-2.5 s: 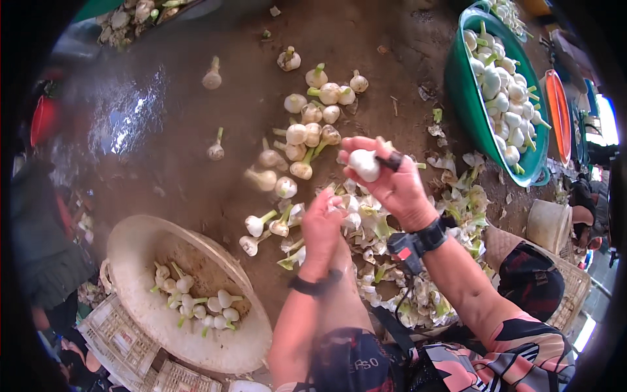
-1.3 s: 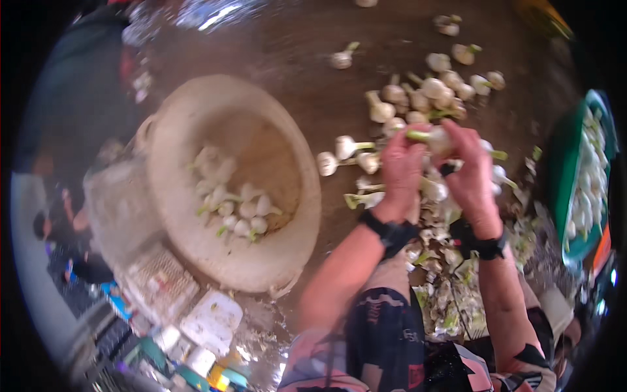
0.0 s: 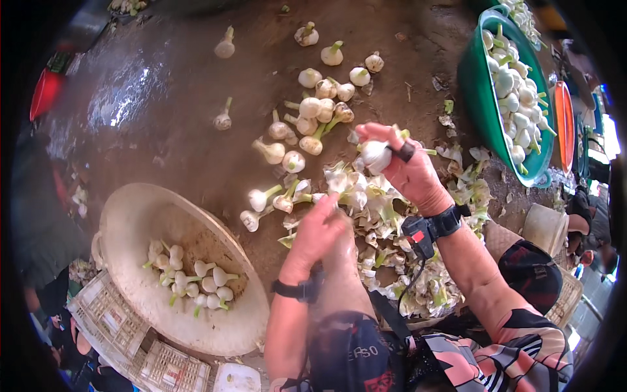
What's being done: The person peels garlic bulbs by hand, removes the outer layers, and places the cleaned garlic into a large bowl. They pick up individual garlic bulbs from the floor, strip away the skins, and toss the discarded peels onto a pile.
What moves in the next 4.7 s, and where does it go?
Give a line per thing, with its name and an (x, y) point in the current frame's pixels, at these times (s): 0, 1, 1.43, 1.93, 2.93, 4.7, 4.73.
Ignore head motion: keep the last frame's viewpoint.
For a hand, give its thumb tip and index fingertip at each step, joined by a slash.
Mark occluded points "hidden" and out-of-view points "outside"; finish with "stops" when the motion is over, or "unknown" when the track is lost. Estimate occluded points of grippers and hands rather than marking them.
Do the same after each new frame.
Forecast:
white garlic bulb: (375, 155) (362, 183) (397, 159) (213, 283) hidden hidden hidden
garlic bulb with green stem: (310, 108) (310, 108) (310, 108) (310, 108) (336, 180) (358, 176) (370, 172)
left hand: (340, 211)/(335, 192) (350, 188)/(355, 195) (336, 198)/(340, 203) (344, 209)/(343, 196) (310, 170)/(316, 156) (332, 189)/(331, 182) (329, 188)/(327, 181)
right hand: (398, 125)/(369, 124) (361, 167)/(343, 168) (404, 131)/(370, 131) (278, 246)/(247, 205) (353, 196)/(350, 163) (357, 177)/(349, 161) (370, 161)/(356, 154)

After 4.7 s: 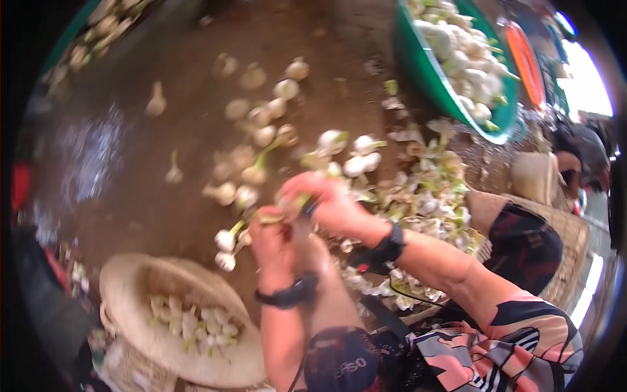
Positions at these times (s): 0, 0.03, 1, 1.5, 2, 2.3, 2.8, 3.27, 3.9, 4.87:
garlic bulb with green stem: (294, 205) (304, 198) (281, 222) (295, 181) hidden hidden hidden hidden hidden hidden
garlic bulb with thick neck: (156, 104) (156, 104) (156, 104) (156, 104) (156, 104) (156, 104) (173, 154) (247, 219) (277, 219) (301, 194)
left hand: (283, 217)/(280, 212) (281, 218)/(276, 212) (302, 217)/(297, 228) (290, 234)/(292, 242) (278, 217)/(278, 205) (268, 215)/(266, 201) (224, 221)/(225, 208) (241, 215)/(239, 205) (272, 220)/(266, 210) (303, 206)/(302, 213)
right hand: (293, 206)/(285, 190) (300, 187)/(288, 182) (285, 206)/(279, 201) (311, 130)/(274, 148) (202, 188)/(197, 172) (174, 122)/(156, 106) (173, 149)/(166, 140) (280, 224)/(230, 213) (280, 211)/(272, 187) (286, 190)/(283, 185)

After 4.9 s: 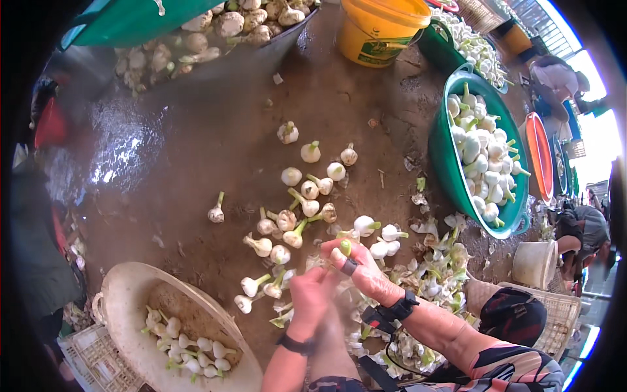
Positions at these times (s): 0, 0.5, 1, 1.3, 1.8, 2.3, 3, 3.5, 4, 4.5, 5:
garlic bulb with thick neck: (340, 259) (362, 220) hidden hidden hidden hidden hidden hidden hidden hidden hidden
small garlic bulb: (349, 156) (349, 156) (349, 156) (351, 153) (334, 248) (329, 259) (339, 242) (327, 259) (324, 264) (324, 259) (333, 273)
left hand: (337, 268)/(333, 274) (315, 261)/(317, 268) (332, 263)/(328, 269) (320, 267)/(318, 256) (317, 242)/(319, 228) (311, 253)/(307, 246) (321, 261)/(321, 250) (311, 262)/(310, 249) (312, 264)/(303, 249) (305, 267)/(304, 257) (325, 283)/(327, 277)
right hand: (330, 252)/(324, 246) (389, 183)/(354, 189) outside (358, 150)/(340, 141) (342, 254)/(331, 235) (335, 267)/(336, 244) (345, 244)/(338, 227) (331, 275)/(328, 241) (333, 271)/(322, 248) (334, 240)/(322, 249) (334, 260)/(330, 254)

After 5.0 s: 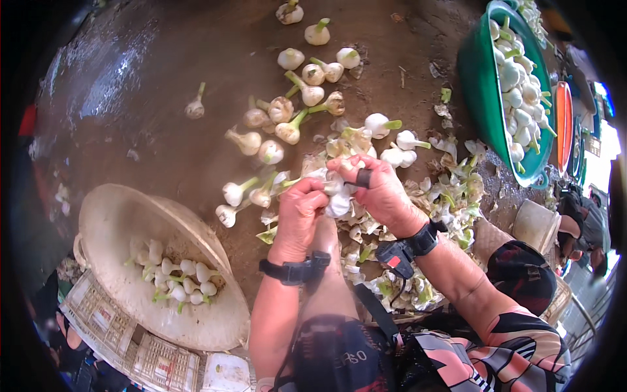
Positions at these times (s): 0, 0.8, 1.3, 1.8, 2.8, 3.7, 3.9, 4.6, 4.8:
small garlic bulb: (336, 184) (393, 195) (426, 187) (403, 161) hidden hidden hidden hidden hidden
large yellowish garlic bulb: (248, 143) (248, 143) (248, 143) (248, 143) (248, 143) (248, 143) (248, 143) (253, 145) (263, 129)
handful of peeled garlic bulbs: (401, 151) (401, 151) (401, 151) (393, 152) (508, 4) hidden hidden hidden hidden
peeled garlic bulb with green stalk: (377, 125) (377, 125) (377, 125) (377, 125) (377, 125) (323, 125) (169, 229) hidden hidden
round peeled garlic bulb: hidden (395, 159) (395, 159) (395, 159) hidden (242, 217) (157, 294) hidden hidden
left hand: (326, 195)/(329, 188) (381, 195)/(383, 191) (378, 199)/(377, 200) (358, 206)/(345, 208) (383, 178)/(374, 157) (219, 199)/(243, 176) (138, 290)/(138, 266) (261, 135)/(235, 116) (261, 128)/(233, 116)
right hand: (339, 166)/(335, 160) (402, 179)/(384, 160) (439, 165)/(428, 154) (394, 173)/(398, 135) (531, 6)/outside (338, 118)/(330, 105) (183, 221)/(179, 197) unknown

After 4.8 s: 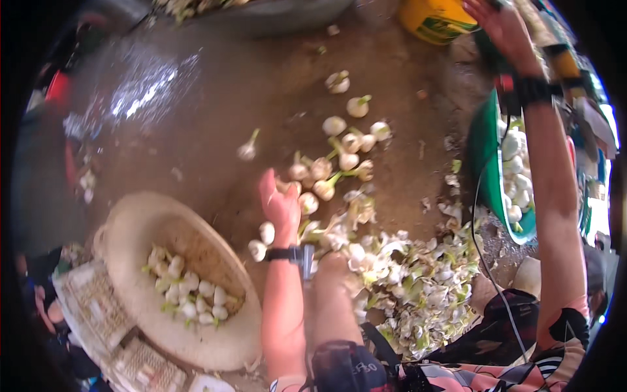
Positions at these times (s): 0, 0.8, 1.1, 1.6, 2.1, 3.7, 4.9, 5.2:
large yellowish garlic bulb: (288, 188) (321, 207) (321, 206) (346, 206) (343, 213) (357, 200) (344, 230) (330, 229)
left hand: (286, 187)/(264, 173) (307, 210)/(301, 196) (303, 213)/(304, 206) (328, 211)/(327, 209) (335, 220)/(329, 219) (336, 214)/(334, 212) (336, 237)/(342, 244) (335, 235)/(327, 217)
right hand: outside (335, 211)/(324, 190) (329, 199)/(319, 197) (351, 201)/(341, 194) (341, 211)/(328, 193) (367, 182)/(362, 172) (361, 188)/(343, 208) (343, 218)/(332, 204)

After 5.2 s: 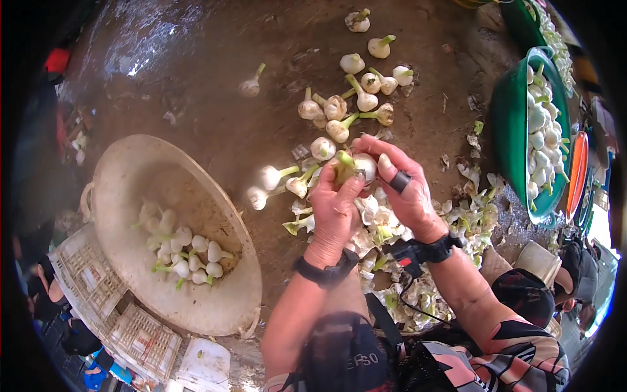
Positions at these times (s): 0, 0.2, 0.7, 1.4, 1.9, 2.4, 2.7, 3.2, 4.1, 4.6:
large yellowish garlic bulb: (360, 169) (353, 174) (363, 177) (355, 168) (375, 155) (358, 177) (354, 188) (348, 186) (305, 185) (298, 185)
piece of garlic husk: hidden hidden hidden hidden (311, 165) (300, 157) stops
left hand: (364, 176)/(355, 155) (360, 177)/(349, 156) (365, 187)/(356, 160) (340, 179)/(338, 173) (306, 185)/(304, 177) (354, 188)/(348, 165) (346, 196)/(349, 172) (346, 196)/(344, 175) (285, 185)/(306, 155) (273, 189)/(288, 158)
right hand: (379, 154)/(364, 138) (368, 174)/(366, 138) (371, 178)/(361, 157) (373, 157)/(369, 157) (389, 150)/(385, 149) (377, 174)/(378, 182) (378, 169)/(372, 176) (362, 192)/(361, 182) (384, 155)/(372, 135) (353, 142)/(339, 118)

